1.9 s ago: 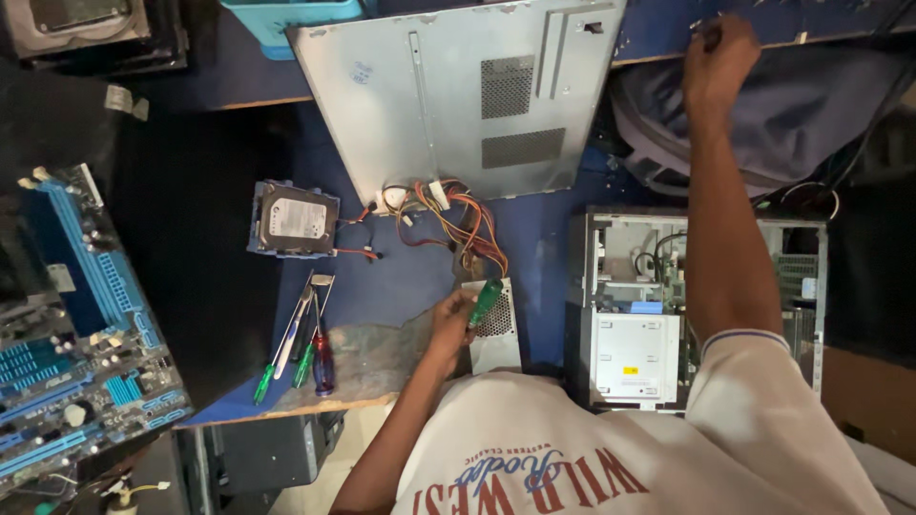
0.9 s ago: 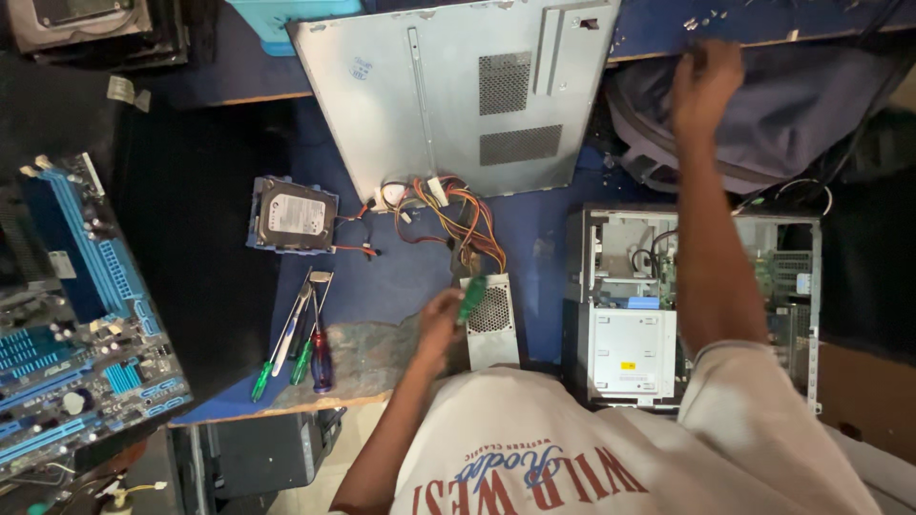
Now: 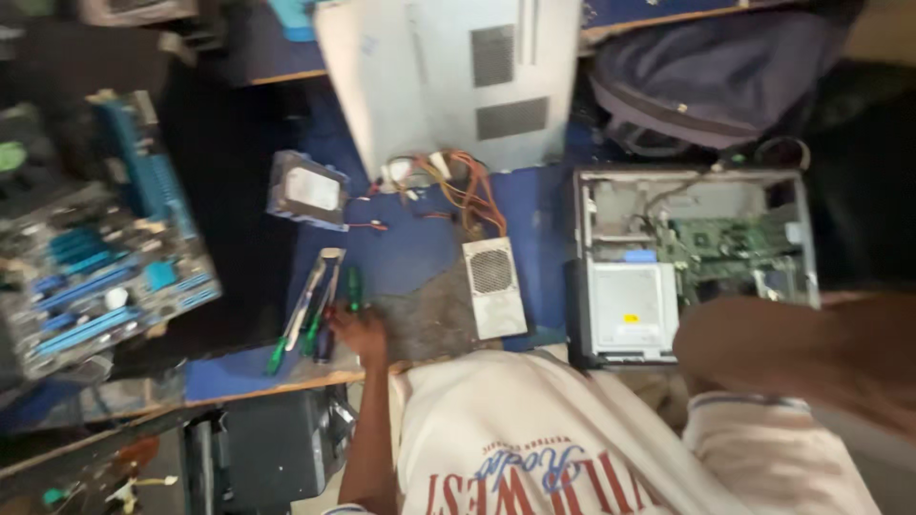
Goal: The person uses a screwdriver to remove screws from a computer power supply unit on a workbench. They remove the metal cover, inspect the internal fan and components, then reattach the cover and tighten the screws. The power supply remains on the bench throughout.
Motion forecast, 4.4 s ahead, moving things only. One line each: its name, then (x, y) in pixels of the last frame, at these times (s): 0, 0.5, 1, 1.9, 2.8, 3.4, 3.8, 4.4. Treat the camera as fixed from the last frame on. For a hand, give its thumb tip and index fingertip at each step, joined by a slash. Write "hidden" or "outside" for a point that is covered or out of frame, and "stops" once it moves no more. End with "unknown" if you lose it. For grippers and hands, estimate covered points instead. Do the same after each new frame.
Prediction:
square metal fan grille: (491, 270) (491, 270) (491, 270) (498, 268) (502, 314) (542, 274) (538, 201) (538, 201)
left hand: (366, 300)/(331, 294) (351, 271)/(333, 267) (434, 287)/(415, 272) (480, 292)/(480, 237) (491, 336)/(493, 328) (493, 349)/(492, 328) (472, 340)/(470, 318) (458, 337)/(448, 313)

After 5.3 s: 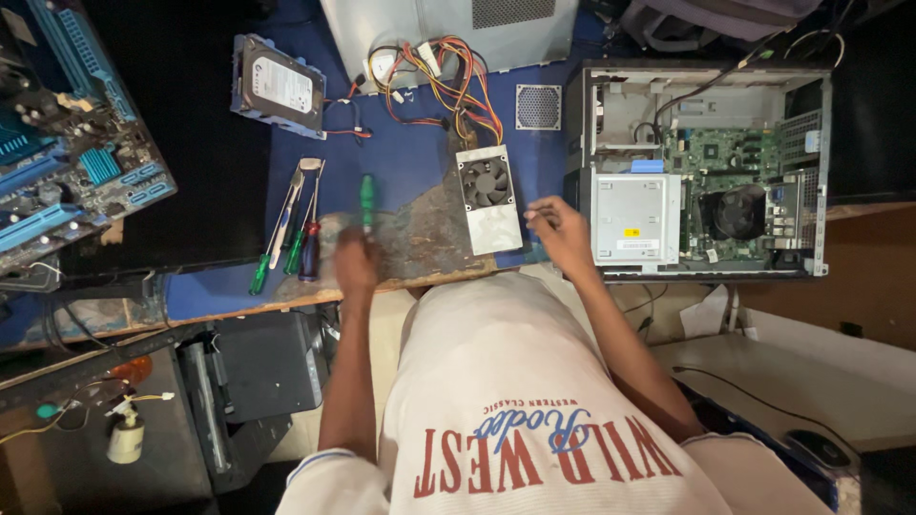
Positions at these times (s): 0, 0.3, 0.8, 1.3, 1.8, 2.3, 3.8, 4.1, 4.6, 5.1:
green-handled screwdriver: (368, 219) (493, 211) (494, 226) (491, 233) (492, 247) (482, 253) (487, 266) (466, 267) hidden hidden
left hand: (373, 240)/(365, 229) (470, 243)/(467, 232) (484, 244)/(482, 230) (481, 244)/(483, 229) (477, 259)/(484, 242) (477, 262)/(479, 253) (483, 265)/(483, 257) (489, 270)/(485, 252) (486, 263)/(485, 248) (488, 269)/(487, 256)
right hand: (530, 216)/(529, 208) (490, 225)/(504, 187) (485, 232)/(494, 201) (480, 238)/(489, 213) (472, 232)/(480, 253) (461, 244)/(469, 255) (467, 252)/(472, 263) (455, 267)/(455, 268) (462, 256)/(473, 246) (471, 270)/(492, 257)

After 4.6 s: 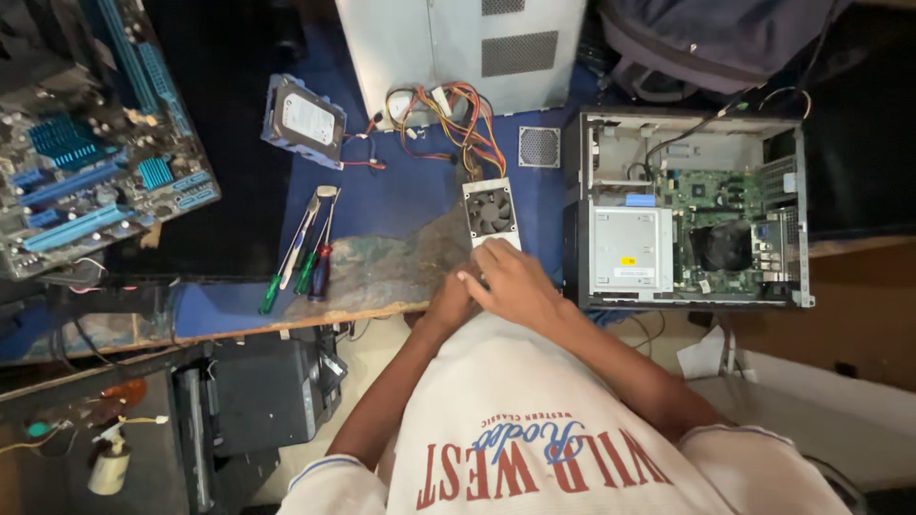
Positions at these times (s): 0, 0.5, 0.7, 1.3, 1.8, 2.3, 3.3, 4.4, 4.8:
left hand: (488, 291)/(487, 277) (490, 297)/(489, 285) (489, 291)/(486, 273) (482, 279)/(475, 239) (480, 273)/(475, 238) (486, 271)/(478, 234) (492, 274)/(477, 238) (484, 267)/(482, 252) (476, 273)/(476, 262)
right hand: (467, 280)/(478, 271) (476, 294)/(495, 282) (477, 285)/(496, 276) (493, 273)/(499, 262) (480, 280)/(486, 258) (470, 234)/(483, 230) (482, 245)/(486, 254) (476, 250)/(491, 246) (467, 260)/(488, 252)

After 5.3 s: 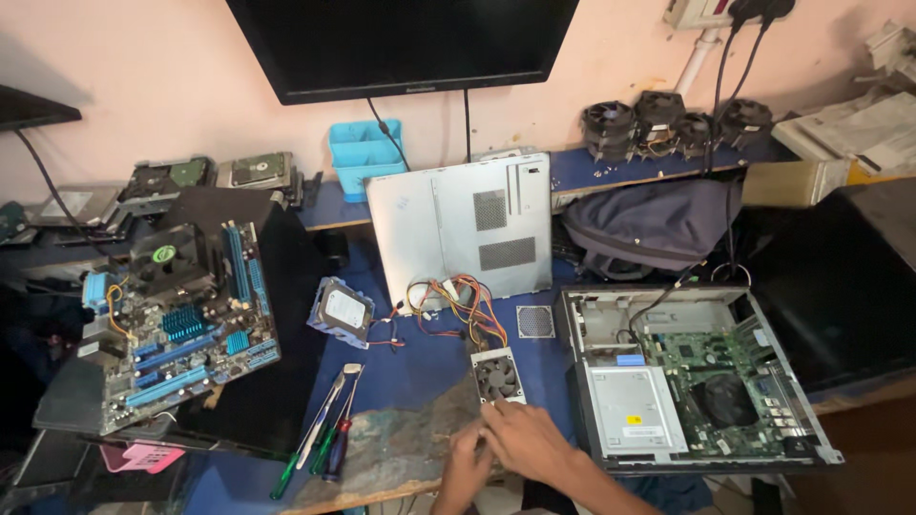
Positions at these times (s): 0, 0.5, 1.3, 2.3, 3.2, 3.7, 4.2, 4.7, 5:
left hand: (493, 441)/(490, 422) (493, 441)/(490, 426) (495, 450)/(499, 433) (492, 444)/(491, 426) (496, 445)/(489, 434) (492, 446)/(499, 423) (501, 438)/(497, 417) (497, 451)/(505, 435) (502, 446)/(505, 427)
right hand: (486, 431)/(495, 418) (482, 432)/(495, 416) (486, 441)/(503, 431) (482, 435)/(498, 422) (496, 452)/(491, 434) (488, 436)/(499, 420) (502, 439)/(501, 423) (493, 449)/(501, 430) (506, 446)/(502, 434)

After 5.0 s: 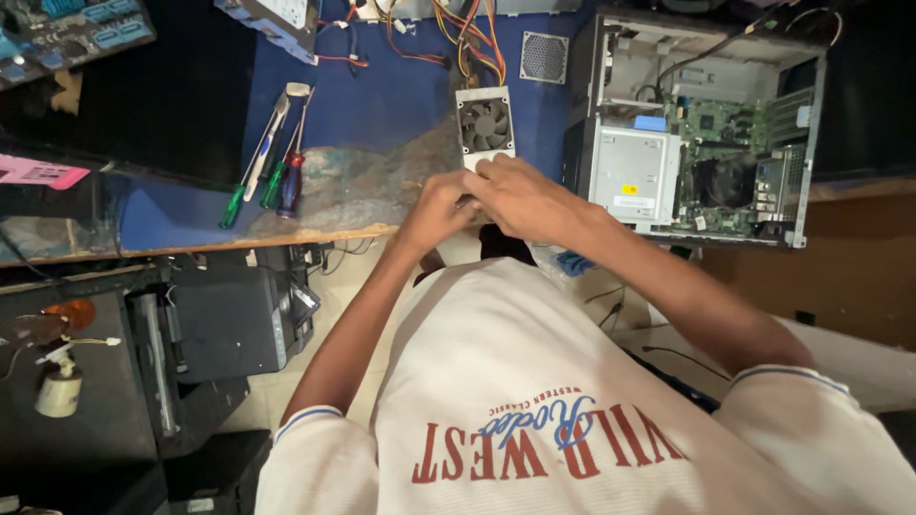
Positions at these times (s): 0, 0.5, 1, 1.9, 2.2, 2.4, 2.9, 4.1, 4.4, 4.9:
green-handled screwdriver: hidden (486, 186) (488, 183) (331, 143) stops
purple and red handled screwdriver: (295, 163) (295, 163) (295, 163) (290, 166) (386, 165) (449, 173) (525, 181) (480, 182) (468, 182) (469, 174)
left hand: (476, 205)/(482, 186) (481, 201)/(483, 181) (484, 201)/(483, 185) (304, 202)/(288, 208) (384, 219)/(368, 215) (445, 226)/(427, 203) (365, 182)/(354, 162) (470, 197)/(478, 160) (476, 198)/(484, 163) (482, 195)/(484, 157)
right hand: (482, 207)/(480, 195) (461, 179)/(473, 173) (472, 184)/(487, 197) (382, 280)/(366, 268) (412, 242)/(386, 225) (460, 218)/(455, 192) (539, 196)/(562, 167) (461, 191)/(486, 166) (475, 194)/(479, 165) (476, 188)/(490, 160)

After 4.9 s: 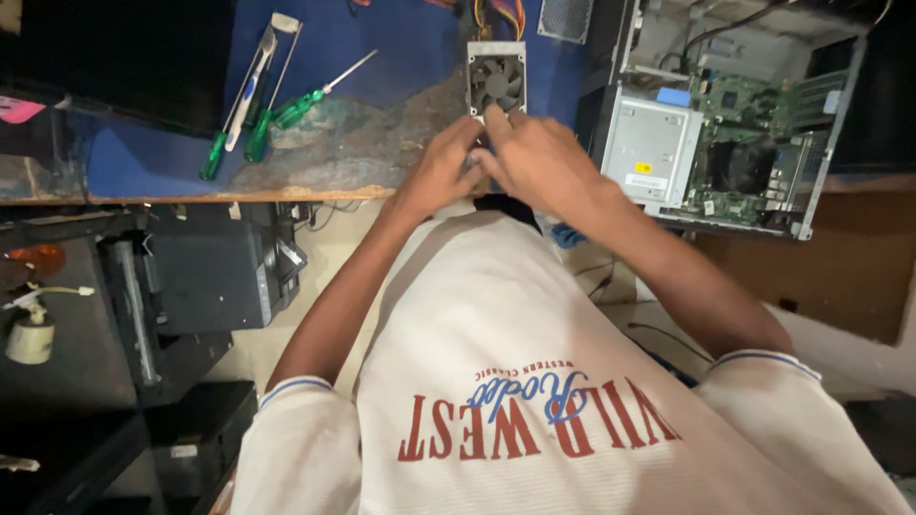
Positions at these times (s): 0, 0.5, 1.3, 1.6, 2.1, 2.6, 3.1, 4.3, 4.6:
purple and red handled screwdriver: (482, 145) (493, 152) (481, 169) (485, 152) (479, 159) (501, 155) (582, 175) (578, 164) (578, 164)
left hand: (486, 163)/(491, 122) (485, 166)/(502, 136) (486, 172)/(493, 145) (490, 166)/(496, 133) (489, 161)/(491, 123) (472, 152)/(466, 130) (478, 159)/(470, 113) stops
right hand: (481, 156)/(498, 125) (487, 170)/(501, 132) (486, 172)/(497, 141) (482, 161)/(502, 128) (486, 167)/(489, 128) (508, 159)/(511, 121) (587, 180)/(615, 156) (585, 175)/(606, 148) (585, 177)/(606, 150)

